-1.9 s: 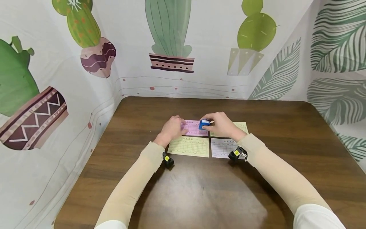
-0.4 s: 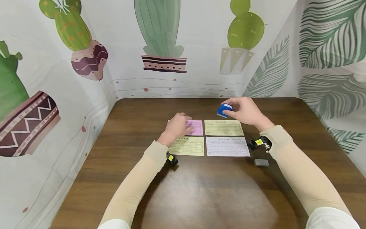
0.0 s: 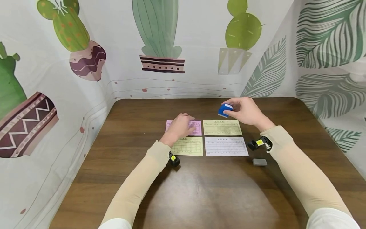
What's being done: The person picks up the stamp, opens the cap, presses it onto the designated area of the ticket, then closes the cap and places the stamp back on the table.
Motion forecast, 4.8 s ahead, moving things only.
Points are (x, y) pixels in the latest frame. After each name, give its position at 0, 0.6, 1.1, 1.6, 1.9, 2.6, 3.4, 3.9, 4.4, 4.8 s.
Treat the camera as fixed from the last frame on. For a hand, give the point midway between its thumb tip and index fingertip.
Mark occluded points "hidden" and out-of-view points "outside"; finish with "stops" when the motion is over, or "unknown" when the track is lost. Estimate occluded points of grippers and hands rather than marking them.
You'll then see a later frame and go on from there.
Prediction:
blue stamp: (225, 111) (228, 111) (228, 111) (228, 112) (229, 113) (235, 114) (242, 114) (246, 116) (245, 120) (242, 123)
left hand: (196, 124) (204, 125) (209, 126) (212, 127) stops
right hand: (225, 109) (227, 109) (227, 109) (228, 110) (228, 111) (234, 112) (242, 113) (245, 114) (245, 118) (242, 122)

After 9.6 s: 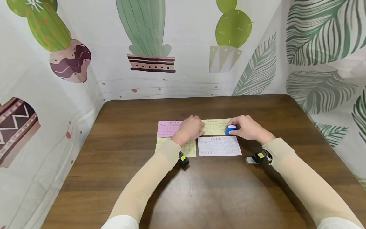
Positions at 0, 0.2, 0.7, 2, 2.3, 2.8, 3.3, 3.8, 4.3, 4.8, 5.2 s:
blue stamp: (230, 130) (231, 130) (232, 125) (236, 119) (235, 118) (232, 118) (228, 117) (223, 119) (216, 123) (203, 134) (195, 140)
left hand: (206, 129) (206, 129) (206, 129) (197, 127) (190, 129) (180, 136) (171, 144) (171, 147) stops
right hand: (230, 131) (230, 131) (231, 125) (236, 119) (234, 119) (231, 118) (227, 117) (222, 120) (215, 124) (203, 134) (193, 140)

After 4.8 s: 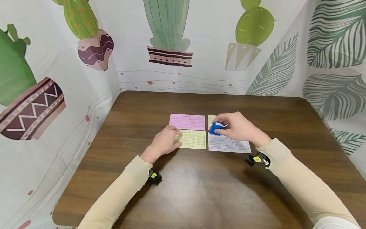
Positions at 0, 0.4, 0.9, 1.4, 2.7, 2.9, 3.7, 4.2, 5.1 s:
blue stamp: (216, 128) (207, 134) (203, 138) (201, 140) (200, 142) stops
right hand: (216, 129) (205, 134) (201, 138) (199, 141) (198, 143) stops

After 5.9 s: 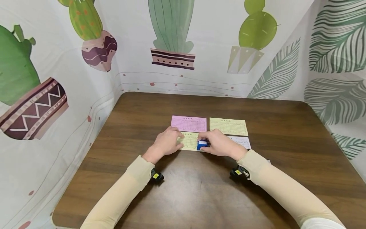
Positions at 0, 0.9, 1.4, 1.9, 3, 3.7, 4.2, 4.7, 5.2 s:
blue stamp: (202, 145) (202, 145) (202, 146) (203, 145) (209, 137) (221, 133) (226, 132) (231, 132) (233, 132)
left hand: (184, 142) (184, 142) (184, 142) (184, 142) (184, 142) (184, 142) (202, 141) (214, 141) (218, 143)
right hand: (200, 147) (200, 147) (200, 147) (200, 147) (207, 138) (219, 134) (224, 133) (230, 133) (232, 133)

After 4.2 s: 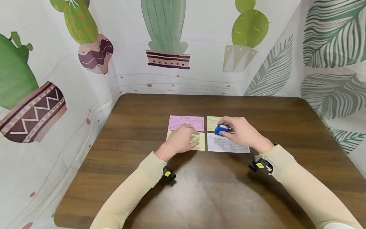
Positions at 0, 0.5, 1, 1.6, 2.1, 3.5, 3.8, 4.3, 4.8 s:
blue stamp: (221, 130) (226, 130) (229, 130) (230, 130) (232, 132) (244, 136) (247, 137) (247, 142) (245, 146)
left hand: (199, 139) (211, 139) (215, 141) stops
right hand: (220, 130) (225, 130) (228, 131) (229, 131) (231, 132) (243, 137) (246, 139) (246, 143) (244, 148)

